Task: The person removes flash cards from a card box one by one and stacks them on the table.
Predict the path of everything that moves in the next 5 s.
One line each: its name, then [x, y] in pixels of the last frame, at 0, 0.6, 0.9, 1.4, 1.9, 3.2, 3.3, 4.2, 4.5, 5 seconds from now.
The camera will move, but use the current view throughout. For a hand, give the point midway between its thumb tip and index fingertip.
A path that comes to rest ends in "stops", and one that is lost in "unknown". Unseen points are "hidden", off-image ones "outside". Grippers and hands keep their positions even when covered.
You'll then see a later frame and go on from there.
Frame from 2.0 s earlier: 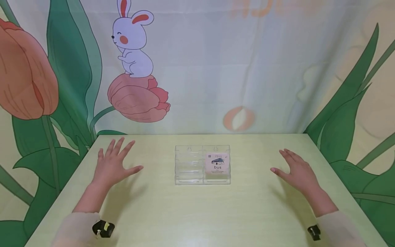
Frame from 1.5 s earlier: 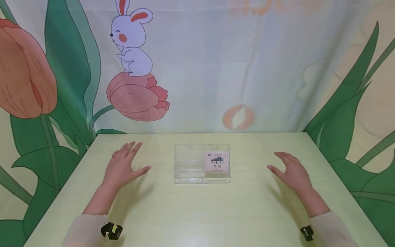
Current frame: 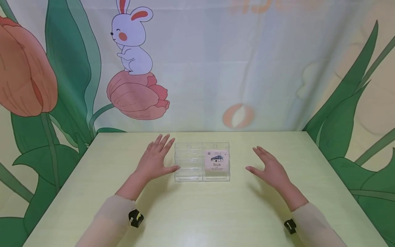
left hand: [174, 149] [183, 146] [187, 145] [189, 145] stops
right hand: [241, 154] [236, 149] [233, 148] [227, 148] [225, 147] [218, 151] stops

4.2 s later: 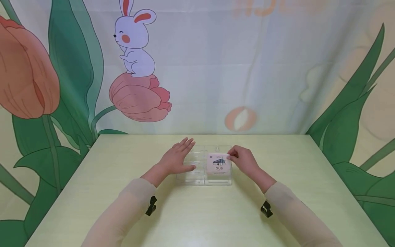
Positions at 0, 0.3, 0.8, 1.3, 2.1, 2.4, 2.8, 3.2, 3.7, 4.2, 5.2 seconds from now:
pink "bus" flash card: [218, 164] [218, 164] [219, 164] [219, 163] [221, 157] [222, 156] [223, 153] [224, 150] [225, 146] [228, 143] [237, 138]
right hand: [221, 153] [221, 153] [221, 152] [222, 151] [223, 146] [224, 144] [225, 141] [226, 139] [227, 136] [230, 133] [238, 129]

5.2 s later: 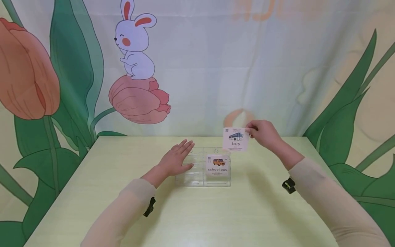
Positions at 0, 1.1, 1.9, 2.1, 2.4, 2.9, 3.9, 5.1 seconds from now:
pink "bus" flash card: [235, 139] [245, 142] [247, 149] [248, 152] [249, 155] [248, 160] [249, 170] [249, 181]
right hand: [236, 131] [244, 133] [246, 139] [246, 141] [247, 143] [246, 148] [247, 157] [246, 166]

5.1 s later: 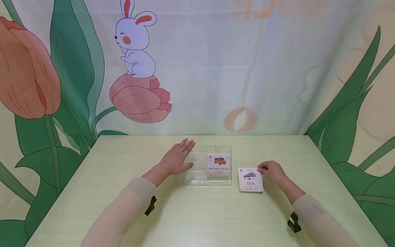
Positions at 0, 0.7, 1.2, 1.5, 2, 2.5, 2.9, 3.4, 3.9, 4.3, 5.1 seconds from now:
right hand: [247, 165] [246, 168] [246, 169] [246, 170] [246, 170] [246, 170] [246, 169] [249, 167] [251, 163] [251, 158] [249, 147]

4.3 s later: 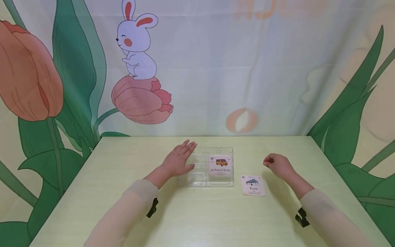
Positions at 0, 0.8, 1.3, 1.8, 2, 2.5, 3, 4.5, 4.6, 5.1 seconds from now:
right hand: [253, 159] [251, 148] [248, 146] [242, 147] [238, 149] [229, 155] [225, 155] [224, 154] stops

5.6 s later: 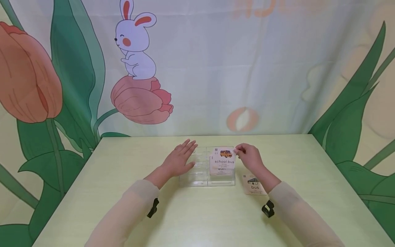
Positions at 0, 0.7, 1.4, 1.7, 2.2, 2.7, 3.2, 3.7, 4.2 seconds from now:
pink "school bus" flash card: [225, 158] [229, 154] [238, 155] [243, 157] [251, 163] [254, 176] [256, 180] [255, 182] [254, 183]
right hand: [227, 147] [232, 143] [239, 143] [244, 145] [251, 151] [252, 162] [253, 165] [253, 167] [251, 169]

